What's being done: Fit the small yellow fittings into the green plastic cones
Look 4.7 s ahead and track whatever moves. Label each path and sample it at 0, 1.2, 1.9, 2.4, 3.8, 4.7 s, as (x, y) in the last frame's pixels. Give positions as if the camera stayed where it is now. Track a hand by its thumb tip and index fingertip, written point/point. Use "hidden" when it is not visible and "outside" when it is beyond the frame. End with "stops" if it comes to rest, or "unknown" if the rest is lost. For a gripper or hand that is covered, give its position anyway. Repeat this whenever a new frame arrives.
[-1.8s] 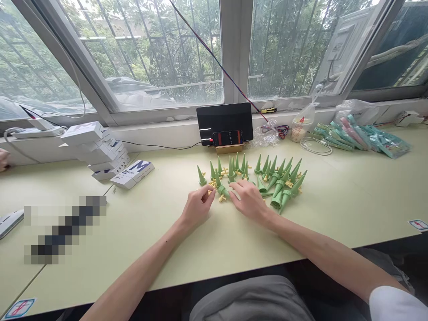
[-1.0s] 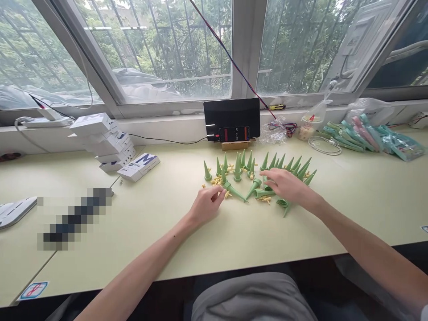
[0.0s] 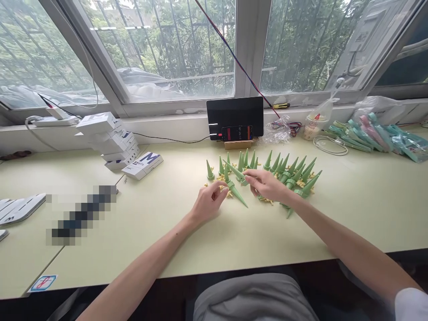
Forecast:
green plastic cone: (237, 174) hidden hidden hidden hidden (268, 178)
green plastic cone: hidden (263, 193) (260, 181) (253, 183) (253, 184) hidden
right hand: (245, 177)/(242, 184) (260, 184)/(258, 185) (257, 187)/(256, 181) (252, 186)/(245, 183) (266, 192)/(259, 191) (243, 192)/(239, 193)

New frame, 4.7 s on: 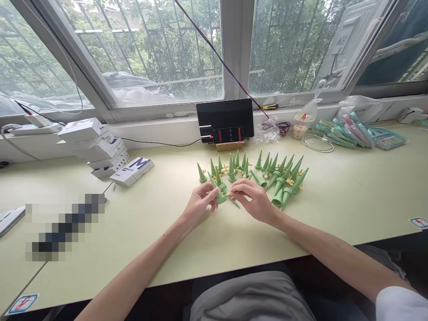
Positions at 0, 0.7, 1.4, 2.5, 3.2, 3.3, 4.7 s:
green plastic cone: (215, 185) (221, 197) stops
left hand: (219, 189)/(218, 195) (224, 194)/(225, 197) (227, 196)/(225, 196) (228, 199)/(225, 197) (224, 194)/(226, 197) stops
right hand: (234, 194)/(230, 195) (232, 196)/(230, 200) (231, 197)/(229, 201) (229, 196)/(237, 206) (229, 199)/(238, 208) stops

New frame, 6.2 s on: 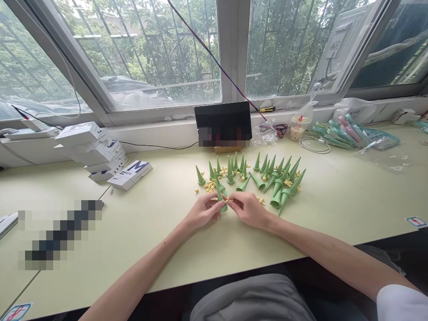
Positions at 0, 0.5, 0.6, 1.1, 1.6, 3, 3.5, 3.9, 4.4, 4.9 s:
left hand: (225, 202)/(228, 201) (226, 204)/(227, 204) (226, 205)/(227, 204) (227, 205)/(227, 206) (227, 206)/(226, 208) stops

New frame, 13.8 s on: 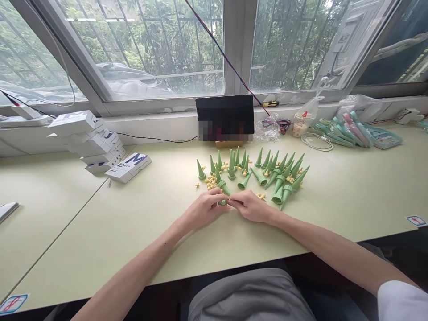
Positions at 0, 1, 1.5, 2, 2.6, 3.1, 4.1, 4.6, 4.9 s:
left hand: (229, 207)/(230, 205) (230, 205)/(225, 208) (230, 205)/(227, 206) (230, 205)/(227, 207) (230, 205)/(227, 206) (229, 196)/(230, 200) (227, 193)/(231, 199) (224, 189)/(231, 199) (222, 187)/(230, 198)
right hand: (230, 202)/(238, 210) (230, 201)/(241, 208) (231, 201)/(241, 208) (230, 202)/(240, 209) (230, 201)/(239, 209) (230, 197)/(231, 201) (228, 203)/(230, 211) stops

